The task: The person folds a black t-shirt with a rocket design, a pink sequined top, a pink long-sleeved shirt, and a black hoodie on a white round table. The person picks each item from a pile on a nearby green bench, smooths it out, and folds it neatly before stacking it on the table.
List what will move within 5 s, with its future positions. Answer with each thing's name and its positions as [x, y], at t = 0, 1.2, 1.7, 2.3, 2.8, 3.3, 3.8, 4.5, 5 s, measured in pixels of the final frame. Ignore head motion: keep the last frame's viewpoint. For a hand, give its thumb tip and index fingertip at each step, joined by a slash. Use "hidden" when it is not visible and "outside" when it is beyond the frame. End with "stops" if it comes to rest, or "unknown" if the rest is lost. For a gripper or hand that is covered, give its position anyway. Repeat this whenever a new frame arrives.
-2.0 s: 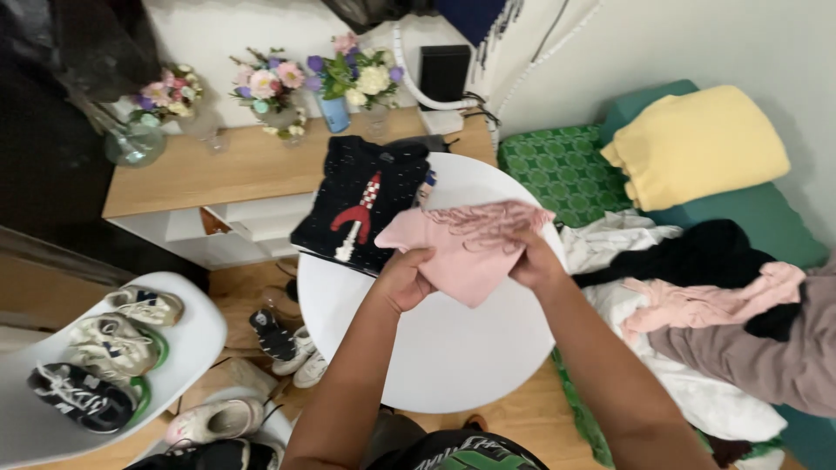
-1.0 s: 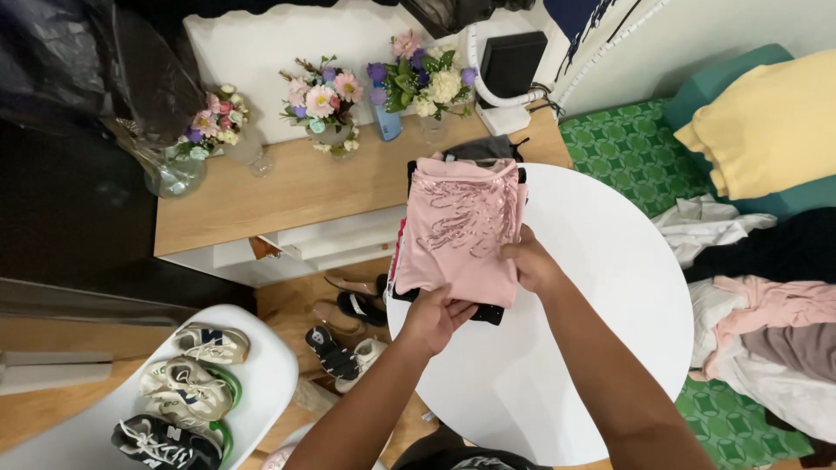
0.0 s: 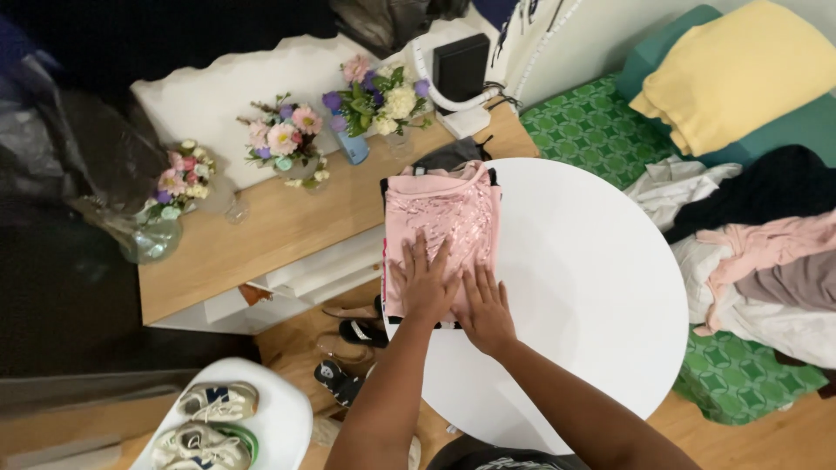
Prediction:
pink long-sleeved shirt: [764, 247] [764, 247] [764, 247] [764, 247] [764, 247] [764, 247] [785, 234] outside outside
left hand: [461, 272]/[450, 237] outside outside outside outside outside outside outside outside
right hand: [457, 307]/[471, 268] outside outside outside outside outside [832, 216]/outside outside outside

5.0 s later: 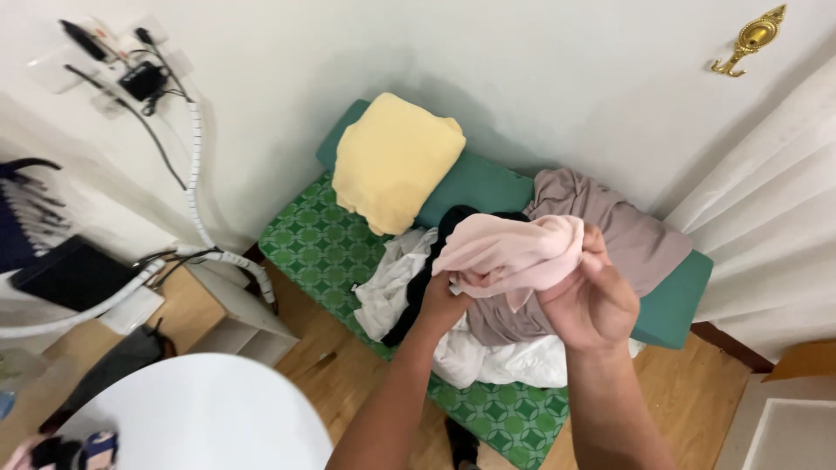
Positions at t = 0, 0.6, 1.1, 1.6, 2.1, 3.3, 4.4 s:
pink long-sleeved shirt: [509, 255] [384, 339] [357, 418] outside outside outside outside
left hand: [479, 287]/[468, 256] [279, 355]/[275, 326] [269, 405]/[272, 409] outside outside outside outside
right hand: [587, 264]/[586, 242] [493, 352]/[508, 340] [426, 408]/[429, 381] outside outside outside [274, 447]/[259, 434]

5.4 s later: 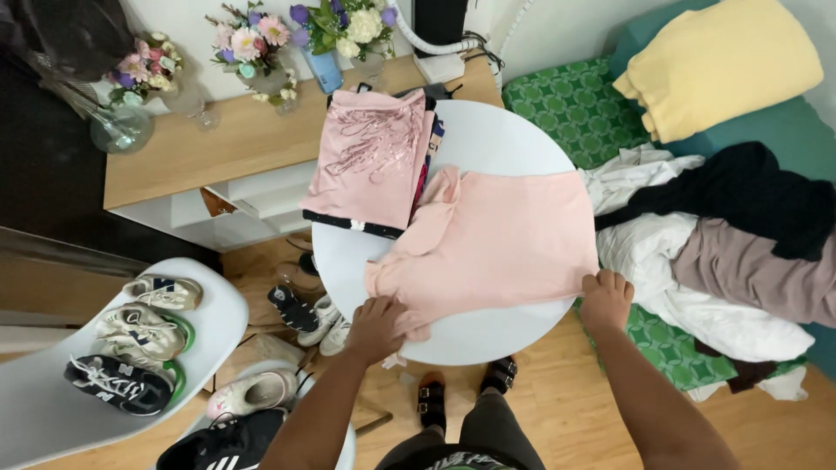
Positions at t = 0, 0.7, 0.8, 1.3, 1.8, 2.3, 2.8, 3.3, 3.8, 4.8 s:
pink long-sleeved shirt: [490, 245] [481, 257] [483, 253] [487, 251] [477, 250] [474, 246] [467, 250] [472, 249] [477, 251] [476, 259]
left hand: [402, 343]/[402, 308] [343, 324]/[370, 308] [344, 302]/[359, 284] [396, 263]/[403, 252] [400, 295]/[367, 288] [336, 283]/[335, 276] [265, 266]/[264, 253] [349, 229]/[300, 203] [380, 295]/[370, 282] [346, 252]/[352, 250]
right hand: [590, 291]/[588, 288] [605, 304]/[601, 301] [607, 305]/[604, 305] [599, 273]/[601, 274] [549, 278]/[551, 262] [469, 288]/[471, 282] [467, 282]/[472, 278] [472, 275]/[479, 279] [460, 304]/[465, 290] [620, 302]/[626, 291]

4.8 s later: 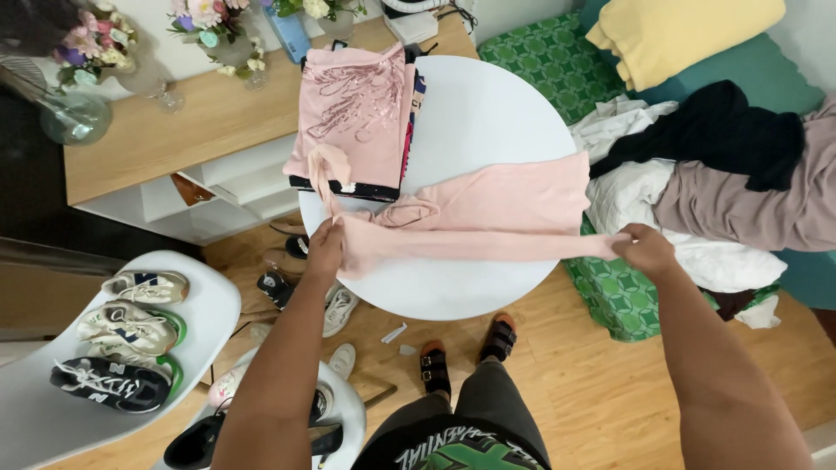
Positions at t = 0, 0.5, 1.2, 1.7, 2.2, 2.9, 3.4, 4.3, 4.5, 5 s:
pink long-sleeved shirt: [473, 219] [481, 214] [461, 233] [458, 231] [451, 225] [448, 225] [457, 229] [451, 217] [448, 217] [441, 226]
left hand: [341, 223]/[345, 221] [365, 256]/[345, 206] [349, 249]/[332, 229] [329, 204]/[324, 202] [336, 183]/[350, 171] [362, 255]/[352, 246] [380, 284]/[378, 267] [278, 190]/[282, 189] [236, 169]/[233, 160] [402, 222]/[421, 194]
right hand: [617, 248]/[621, 238] [622, 218]/[625, 215] [480, 245]/[481, 233] [418, 280]/[415, 257] [367, 220]/[376, 179] [335, 219]/[309, 187] [360, 220]/[368, 212] [368, 217]/[369, 212] [365, 217]/[363, 211] [419, 203]/[405, 173]

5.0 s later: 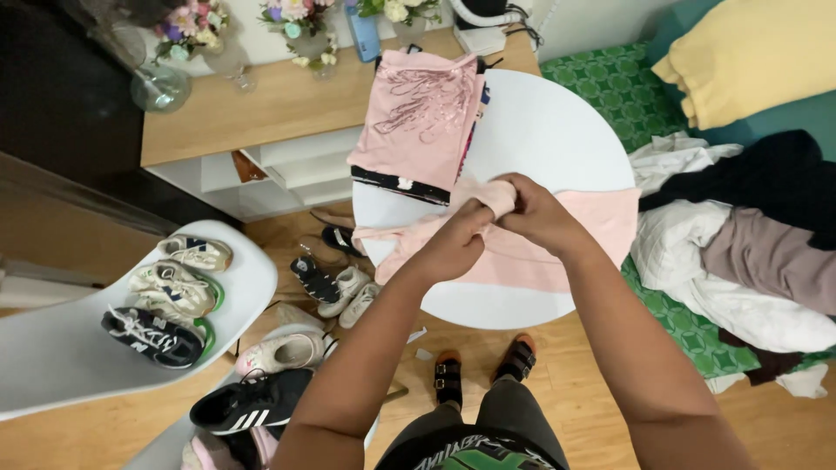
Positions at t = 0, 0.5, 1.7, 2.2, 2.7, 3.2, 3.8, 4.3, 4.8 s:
left hand: [475, 237]/[500, 211] [437, 276]/[437, 249] [403, 241]/[406, 238] [399, 239]/[394, 233] [427, 254]/[427, 246] [402, 255]/[395, 243] [418, 271]/[425, 259] [416, 245]/[417, 237] [421, 265]/[422, 255]
right hand: [497, 220]/[487, 189] [585, 231]/[580, 224] [659, 215]/[663, 208] [617, 238]/[624, 226] [646, 213]/[644, 211] [614, 280]/[620, 260] [575, 266]/[571, 252] [628, 255]/[622, 241] [612, 288]/[620, 269]

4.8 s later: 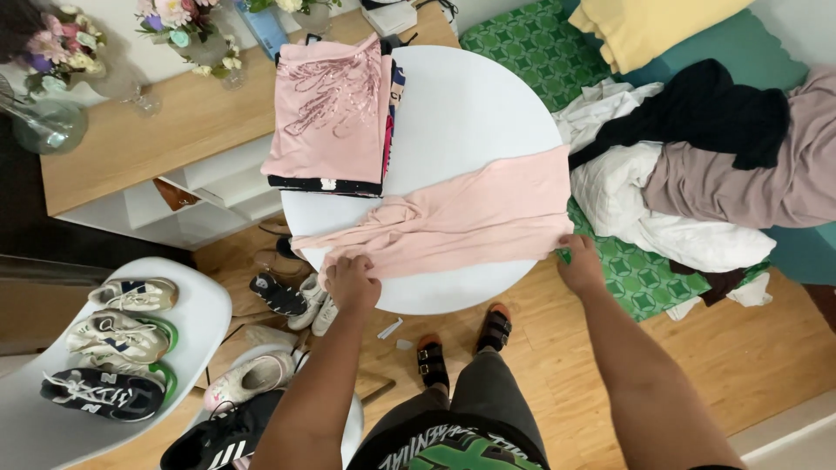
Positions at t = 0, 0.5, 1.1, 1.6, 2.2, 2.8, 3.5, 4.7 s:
pink long-sleeved shirt: [455, 225] [466, 227] [473, 234] [483, 226] [479, 232] [453, 243] [448, 253] [447, 228]
left hand: [369, 276]/[368, 265] [402, 243]/[405, 235] [446, 224]/[441, 204] [418, 183]/[410, 170] [411, 230]/[408, 200] [385, 265]/[385, 232] [376, 249]/[363, 241] [340, 208]/[347, 216]
right hand: [560, 259]/[564, 240] [566, 213]/[575, 204] [586, 166]/[581, 138] [589, 170]/[593, 162] [584, 174]/[587, 168] [578, 224]/[577, 216] [564, 220]/[559, 229] [585, 189]/[587, 173]

